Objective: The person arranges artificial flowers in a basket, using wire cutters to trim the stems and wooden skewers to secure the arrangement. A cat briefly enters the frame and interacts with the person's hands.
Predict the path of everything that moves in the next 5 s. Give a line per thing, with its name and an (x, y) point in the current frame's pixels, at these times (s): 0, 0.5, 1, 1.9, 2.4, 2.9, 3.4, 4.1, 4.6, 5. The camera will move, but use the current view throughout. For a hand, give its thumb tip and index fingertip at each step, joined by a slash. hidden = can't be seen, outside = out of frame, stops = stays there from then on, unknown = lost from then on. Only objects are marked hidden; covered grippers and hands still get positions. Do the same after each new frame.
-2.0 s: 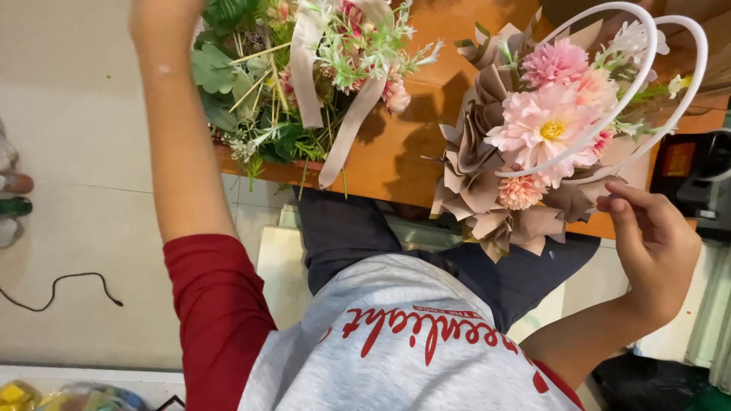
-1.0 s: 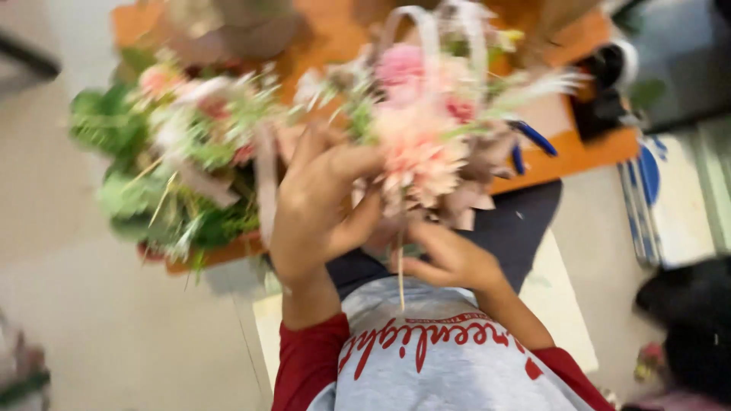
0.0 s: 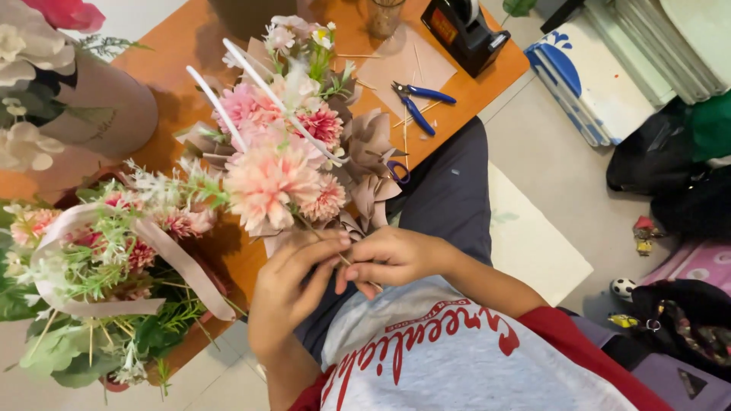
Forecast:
peach artificial flower stem: (274, 192) (231, 216) (277, 204) (259, 150) (254, 150) (216, 148) (210, 120) (270, 28) (288, 18) (285, 13)
blue-handled wire cutters: (417, 102) (417, 102) (422, 103) (474, 131) (411, 239) (361, 285) (377, 263) (383, 229) (383, 221) (388, 212)
short wooden skewer: (360, 274) (328, 281) (339, 301) (331, 269) (329, 263) (333, 258) (334, 250) (336, 237) (337, 223) (333, 209)
left hand: (334, 259)/(345, 246) (317, 263)/(320, 245) (336, 286)/(319, 233) (348, 262)/(299, 183) (344, 252)/(292, 176) (336, 230)/(261, 162) (344, 239)/(311, 173) (356, 233)/(330, 148) (363, 229)/(341, 141) (362, 222)/(341, 138)
right hand: (351, 276)/(340, 289) (446, 143)/(447, 141) (424, 138)/(438, 88) (521, 148)/(450, 121) (445, 250)/(370, 239) (392, 300)/(345, 265) (411, 285)/(351, 256) (430, 232)/(370, 258) (419, 225)/(369, 250) (419, 225)/(381, 231)

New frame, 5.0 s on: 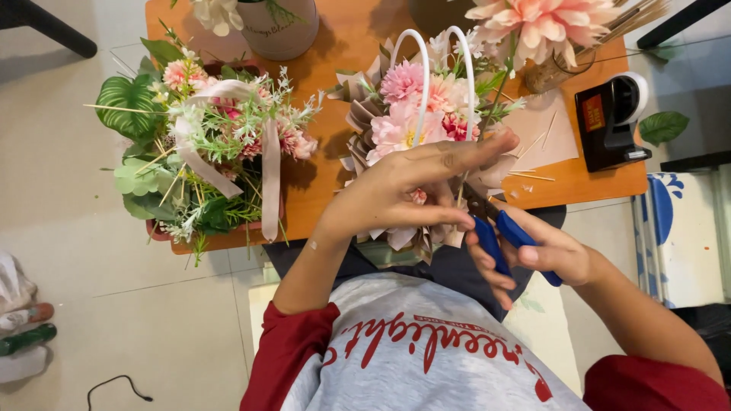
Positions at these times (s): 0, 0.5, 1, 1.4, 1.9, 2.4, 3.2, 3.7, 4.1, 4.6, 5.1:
peach artificial flower stem: (535, 32) (565, 32) (607, 56) (588, 80) (495, 195) (546, 157) (540, 126) (532, 122) (491, 129) (529, 131) (538, 123)
blue-handled wire cutters: (498, 231) (499, 227) (501, 229) (496, 236) (439, 263) (447, 261) (450, 262) (444, 261) (429, 266) (443, 262) (450, 260)
left hand: (474, 227)/(506, 151) (469, 202)/(487, 125) (471, 202)/(479, 179) (467, 211)/(482, 195) (420, 237)/(430, 227) (420, 228)/(431, 225) (427, 229)/(426, 240) (421, 228)/(418, 241) (405, 228)/(405, 240) (410, 217)/(418, 229) (423, 221)/(429, 230)
right hand: (522, 256)/(471, 244) (515, 251)/(478, 248) (532, 257)/(470, 241) (525, 276)/(463, 238) (457, 289)/(413, 272) (452, 280)/(423, 260) (465, 285)/(425, 269) (454, 287)/(421, 271) (437, 282)/(408, 269) (456, 274)/(420, 268) (473, 279)/(429, 271)

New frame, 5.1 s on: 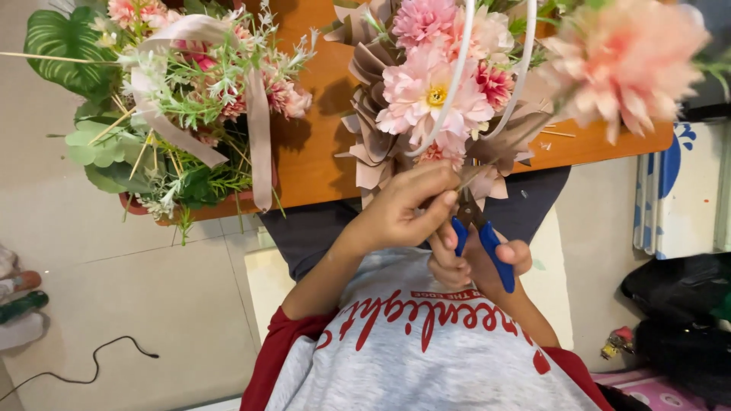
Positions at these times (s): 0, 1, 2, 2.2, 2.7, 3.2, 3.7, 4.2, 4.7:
peach artificial flower stem: (619, 66) (656, 117) (641, 96) (634, 85) (610, 76) (626, 94) (613, 100) (619, 121) (622, 107)
blue-handled wire cutters: (477, 233) (480, 236) (479, 236) (479, 235) (502, 260) (474, 241) (473, 240) (528, 237) (473, 241)
right hand: (505, 255)/(452, 245) (508, 260)/(453, 248) (503, 258)/(451, 246) (501, 263)/(454, 247) (523, 287)/(475, 260) (492, 270)/(447, 253) (492, 270)/(444, 252) (544, 267)/(503, 246) (493, 269)/(448, 251)

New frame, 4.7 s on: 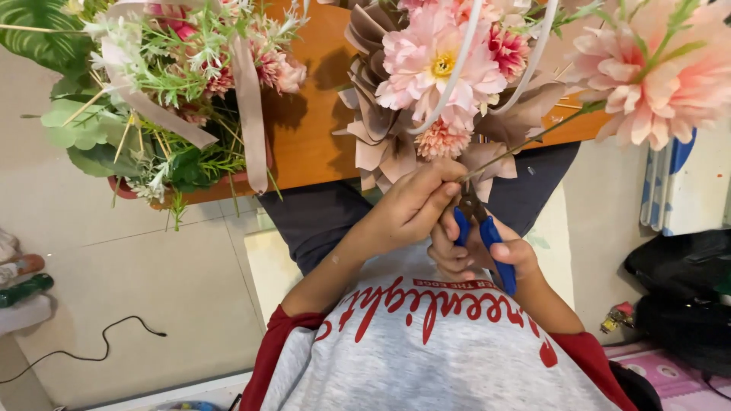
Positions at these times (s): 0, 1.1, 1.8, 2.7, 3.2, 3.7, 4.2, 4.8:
peach artificial flower stem: (651, 78) (602, 51) (622, 111) (619, 100) (609, 107) (613, 81) (626, 120) (610, 81)
blue-handled wire cutters: (477, 226) (469, 221) (498, 234) (492, 238) (480, 232) (496, 232) (489, 242) (493, 242)
left hand: (451, 182)/(473, 181) (441, 180)/(463, 180) (458, 200)/(482, 191) (462, 203)/(474, 209) (461, 203)/(464, 205) (460, 197)/(463, 205) (461, 210)/(481, 207) (462, 212)/(478, 215)
right hand: (499, 257)/(451, 237) (478, 243)/(446, 222) (504, 261)/(469, 236) (516, 259)/(469, 249) (470, 257)/(462, 221) (529, 243)/(481, 247) (476, 270)/(470, 227) (504, 272)/(466, 237)

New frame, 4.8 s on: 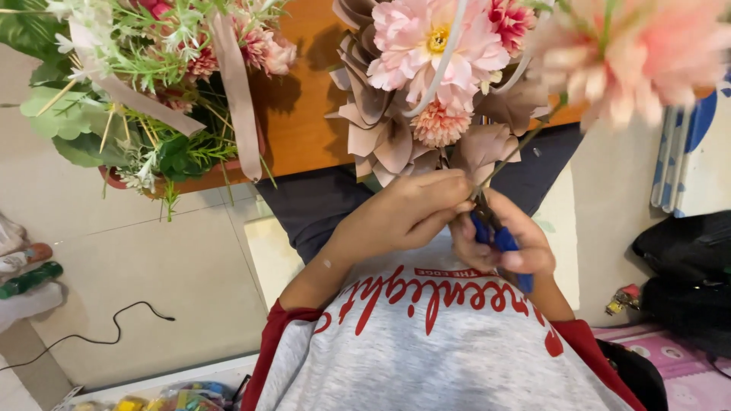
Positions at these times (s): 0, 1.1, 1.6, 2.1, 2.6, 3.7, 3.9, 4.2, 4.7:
peach artificial flower stem: (626, 57) (639, 56) (629, 78) (598, 42) (605, 49) (653, 94) (627, 53) (623, 53) (526, 59)
blue-handled wire cutters: (495, 233) (488, 226) (485, 208) (500, 227) (497, 221) (509, 216) (508, 218) (508, 223) (647, 196)
left hand: (462, 202)/(479, 205) (462, 195)/(466, 205) (454, 192)/(465, 194) (460, 196)/(462, 210) (457, 188)/(462, 194) (457, 185)/(474, 181) (465, 183)/(475, 186) (473, 188)/(475, 192) (470, 209)/(457, 212)
right hand: (506, 264)/(467, 227) (491, 257)/(464, 214) (464, 225)/(484, 185) (534, 236)/(486, 239) (526, 227)/(484, 231) (538, 212)/(502, 232) (541, 221)/(491, 233) (538, 234)/(481, 236) (635, 194)/(615, 159)

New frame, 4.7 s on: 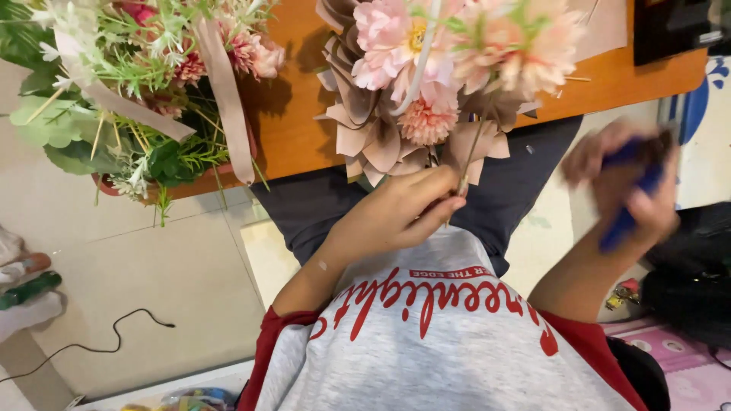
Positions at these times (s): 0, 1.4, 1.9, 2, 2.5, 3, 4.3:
peach artificial flower stem: (512, 48) outside outside outside outside outside (544, 211)
blue-handled wire cutters: (637, 183) (558, 72) stops
short wooden skewer: hidden (528, 220) (544, 205) (545, 209) hidden hidden hidden
left hand: (461, 201)/(448, 205) (535, 208)/(521, 224) (535, 215)/(529, 218) (534, 223)/(526, 221) (591, 183)/(637, 150) (606, 206)/(598, 212) (525, 239)/(539, 236)
right hand: (626, 181)/(605, 147) (619, 174)/(606, 170) (681, 211)/(618, 202) (720, 214)/(641, 206) outside/(725, 214) (709, 234)/(694, 224) (568, 216)/(552, 191)

